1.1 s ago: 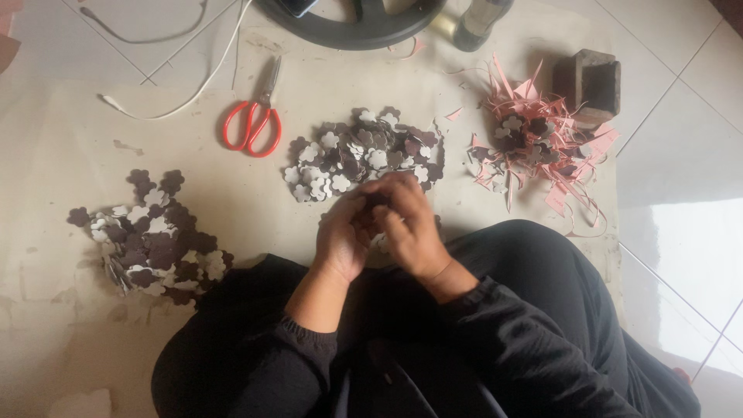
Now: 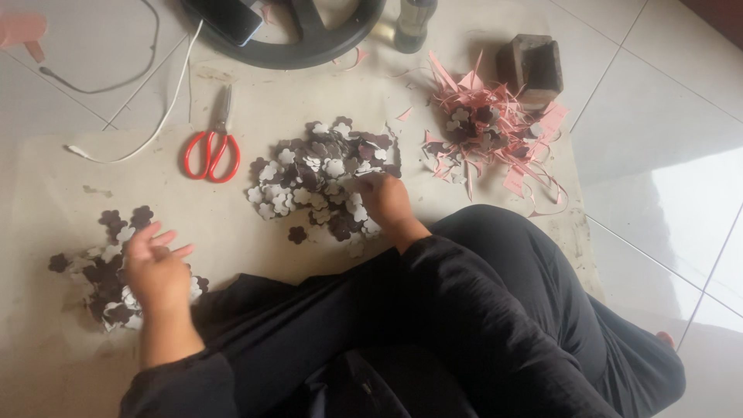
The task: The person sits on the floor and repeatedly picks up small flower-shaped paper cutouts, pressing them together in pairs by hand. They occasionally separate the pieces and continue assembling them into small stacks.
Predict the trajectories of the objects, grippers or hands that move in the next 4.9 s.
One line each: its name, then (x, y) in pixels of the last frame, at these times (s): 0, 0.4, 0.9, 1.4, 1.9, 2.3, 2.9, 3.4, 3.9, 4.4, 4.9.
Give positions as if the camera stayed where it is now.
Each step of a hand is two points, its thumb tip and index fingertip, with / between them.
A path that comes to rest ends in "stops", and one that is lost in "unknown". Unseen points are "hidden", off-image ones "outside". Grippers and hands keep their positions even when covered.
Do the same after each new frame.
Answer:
white paper flower cutout: hidden (357, 202) (338, 206) (330, 209) (311, 201) hidden hidden hidden hidden hidden hidden
left hand: (160, 248)/(160, 225) (341, 213)/(345, 194) (325, 211)/(329, 196) (331, 215)/(331, 198) (313, 227)/(320, 210) (329, 245)/(315, 240) (338, 239)/(334, 223) (341, 244)/(338, 230) (356, 247)/(341, 235) (345, 202)/(347, 203) (340, 214)/(346, 198)
right hand: (356, 180)/(354, 176) (369, 204)/(370, 202) (408, 174)/(407, 175) (352, 221)/(343, 207) (450, 145)/(451, 148) (357, 216)/(365, 204) (453, 146)/(448, 144) (592, 162)/(597, 143) (580, 155)/(590, 148) (392, 219)/(387, 217) (339, 251)/(318, 215)

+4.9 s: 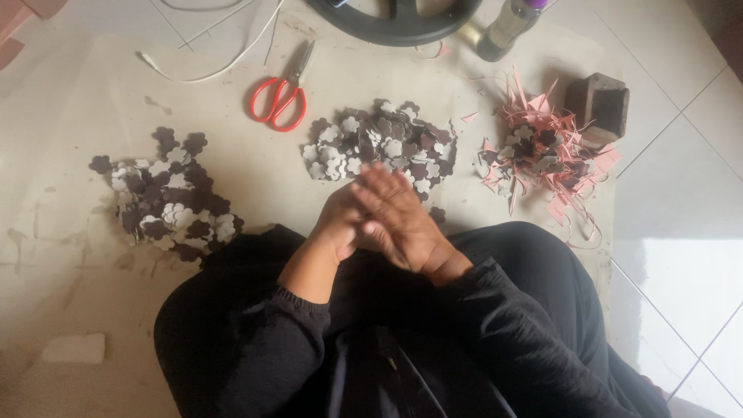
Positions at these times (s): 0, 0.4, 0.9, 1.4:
brown and white paper flower cutout: hidden (402, 197) (420, 198) (401, 189)
left hand: (374, 194)/(381, 181) (381, 201)/(386, 176) (359, 176)/(368, 170) (351, 164)/(376, 174)
right hand: (368, 228)/(359, 188) (382, 192)/(385, 180) (405, 204)/(412, 194) (407, 191)/(398, 184)

